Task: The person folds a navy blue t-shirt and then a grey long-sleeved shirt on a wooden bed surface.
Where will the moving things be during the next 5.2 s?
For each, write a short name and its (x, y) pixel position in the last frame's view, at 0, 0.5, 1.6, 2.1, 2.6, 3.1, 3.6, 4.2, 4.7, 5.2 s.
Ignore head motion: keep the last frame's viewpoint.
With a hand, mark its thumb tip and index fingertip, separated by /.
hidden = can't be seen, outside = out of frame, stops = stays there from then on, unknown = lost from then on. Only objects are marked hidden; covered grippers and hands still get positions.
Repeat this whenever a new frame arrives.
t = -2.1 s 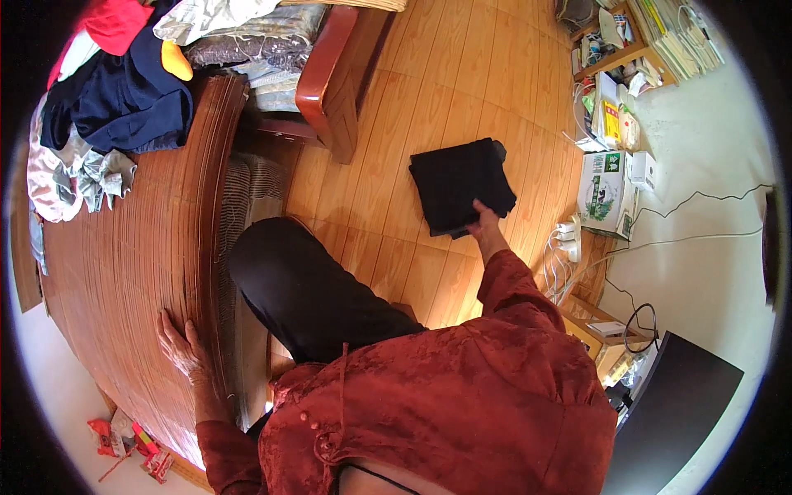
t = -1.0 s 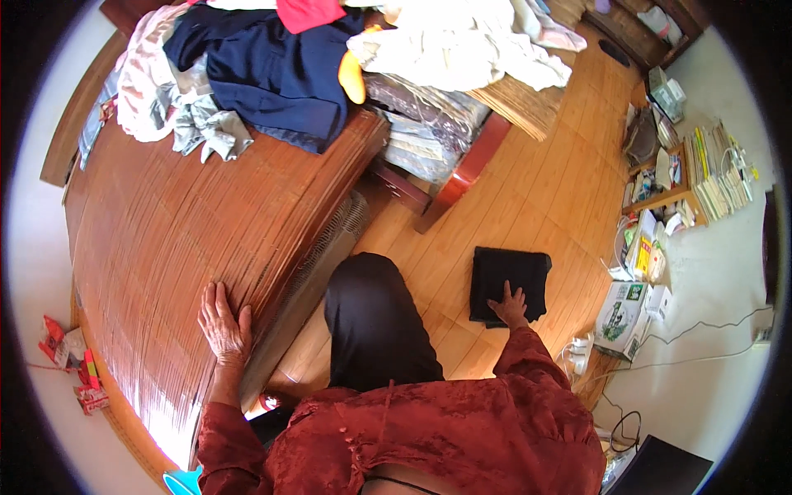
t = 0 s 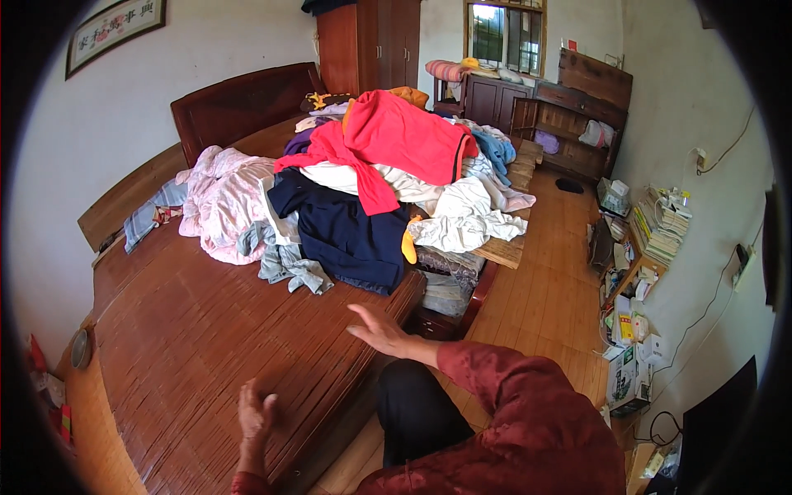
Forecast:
grey long-sleeved shirt: (287, 259) (287, 259) (282, 301) (248, 335) (254, 340) (251, 334) (239, 418) (242, 432) (241, 431) hidden
left hand: (275, 398)/(254, 380) (229, 428)/(201, 418) (229, 427)/(198, 424) (225, 426)/(198, 421) (240, 374)/(238, 384) (236, 359)/(229, 361) (213, 490)/(202, 485) (205, 401)/(205, 409) (195, 386)/(195, 389) unknown
right hand: (353, 329)/(355, 305) (320, 354)/(318, 329) (283, 360)/(284, 361) (277, 422)/(280, 417) (292, 420)/(294, 410) (294, 412)/(297, 403) (279, 401)/(284, 401) (280, 394)/(285, 393) (285, 390)/(288, 386) (274, 382)/(278, 380)

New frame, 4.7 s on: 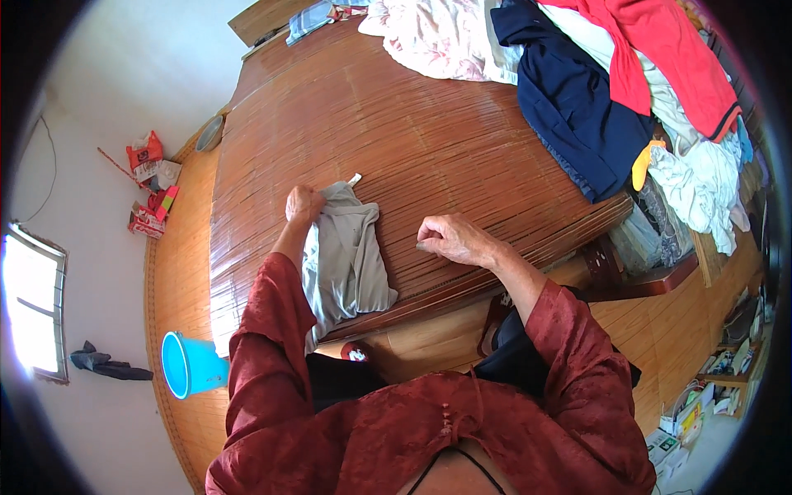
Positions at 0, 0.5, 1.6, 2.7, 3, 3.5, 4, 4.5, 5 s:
grey long-sleeved shirt: (346, 254) hidden (335, 187) (382, 210) (390, 195) (391, 184) (409, 162) (465, 227) (452, 251)
right hand: (421, 246)/(426, 241) (413, 231)/(419, 230) (347, 259)/(336, 243) (498, 233)/(499, 222) (488, 226)/(488, 215) (386, 190)/(388, 175) (458, 99)/(455, 109) (556, 192)/(560, 192) (461, 231)/(460, 226)

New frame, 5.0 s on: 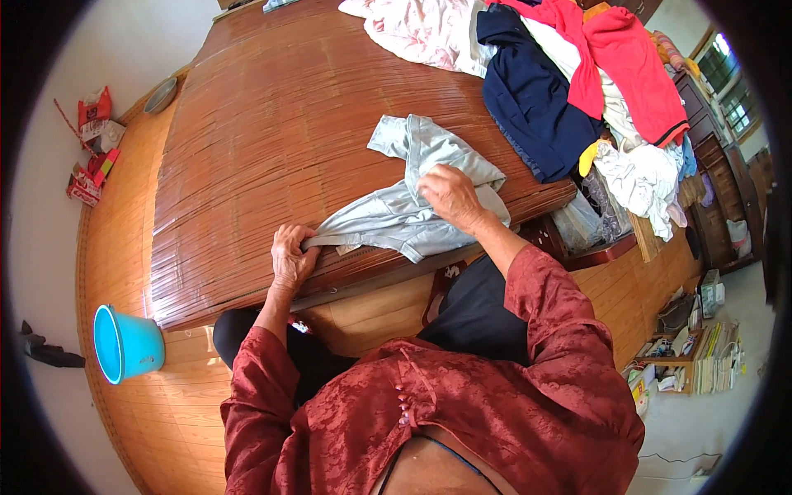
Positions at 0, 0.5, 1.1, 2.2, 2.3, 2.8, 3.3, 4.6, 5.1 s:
grey long-sleeved shirt: (415, 208) (429, 201) (430, 205) (347, 152) (337, 177) (311, 220) (275, 245) (291, 288) (270, 260)
left hand: (314, 244)/(313, 235) (312, 247)/(312, 238) (325, 220)/(317, 219) (168, 112)/(169, 115) (170, 135)/(175, 140) (211, 258)/(213, 256) (159, 245)/(164, 250) (239, 260)/(247, 247) (170, 245)/(163, 233)
right hand: (424, 189)/(424, 185) (538, 147)/(545, 139) (439, 187)/(430, 179) (510, 162)/(506, 166) (494, 209)/(500, 217) (309, 202)/(286, 200) (381, 147)/(382, 145) (275, 254)/(274, 233) (417, 115)/(410, 122)

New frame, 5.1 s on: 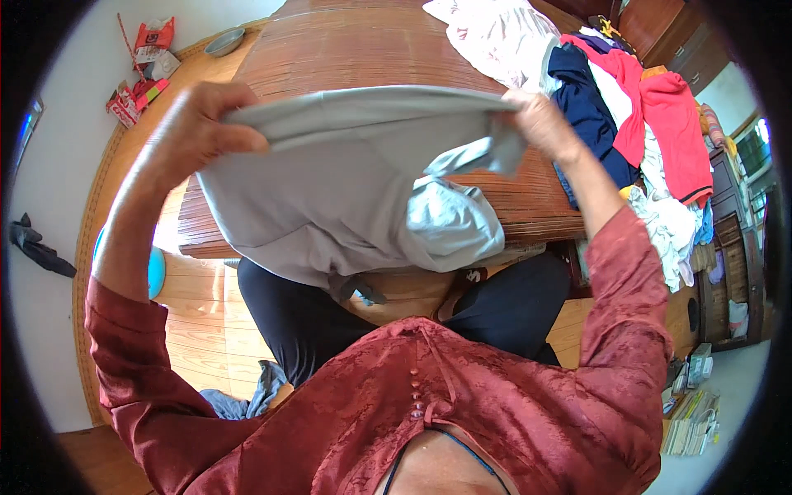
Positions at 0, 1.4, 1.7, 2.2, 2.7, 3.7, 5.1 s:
grey long-sleeved shirt: (346, 192) (319, 152) (341, 187) (332, 187) (319, 208) (320, 181) (340, 164)
left hand: (258, 141)/(253, 129) (195, 74)/(195, 79) (295, 155)/(288, 108) (249, 120)/(262, 108) (258, 141)/(245, 120) (402, 180)/(399, 172) (348, 46)/(347, 47)
right hand: (499, 113)/(491, 117) (431, 27)/(431, 31) (369, 121)/(371, 122) (405, 135)/(401, 128) (434, 162)/(440, 155) (412, 172)/(414, 166) (381, 211)/(367, 200)

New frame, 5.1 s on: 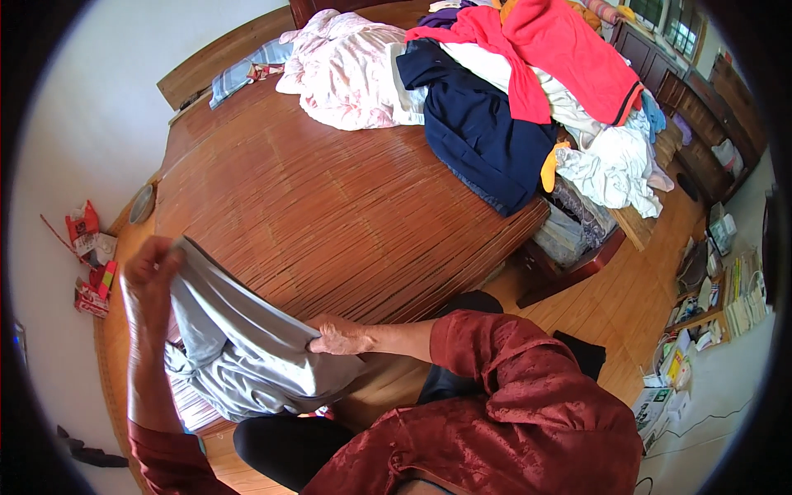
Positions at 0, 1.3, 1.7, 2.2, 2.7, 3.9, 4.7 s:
grey long-sleeved shirt: (247, 346) (259, 306) (285, 299) (306, 325) (279, 313) (277, 325) (281, 329)
left hand: (179, 253)/(178, 255) (88, 192)/(91, 188) (213, 188)/(214, 194) (276, 278)/(276, 286) (318, 280)/(320, 284) (338, 287)/(337, 281) (351, 282)/(349, 276)
right hand: (315, 347)/(299, 342) (360, 247)/(359, 248) (370, 236)/(374, 234) (348, 272)/(338, 266) (363, 268)/(363, 260) (344, 282)/(346, 272) (366, 273)/(351, 266)

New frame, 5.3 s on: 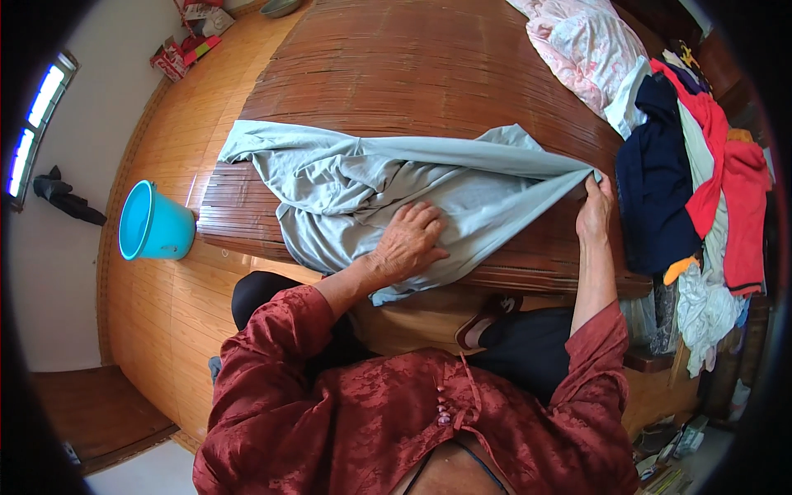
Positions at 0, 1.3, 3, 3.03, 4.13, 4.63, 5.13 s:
left hand: (442, 254)/(448, 221) (403, 299)/(403, 297) (190, 200)/(192, 197) (189, 201)/(191, 196) (195, 206)/(192, 195) (261, 118)/(257, 114) (269, 117)/(269, 109)
right hand: (587, 172)/(587, 164) (599, 162)/(600, 153) (634, 226)/(631, 224) (634, 225)/(631, 223) (632, 227)/(630, 225) (632, 238)/(631, 235) (632, 246)/(633, 244)

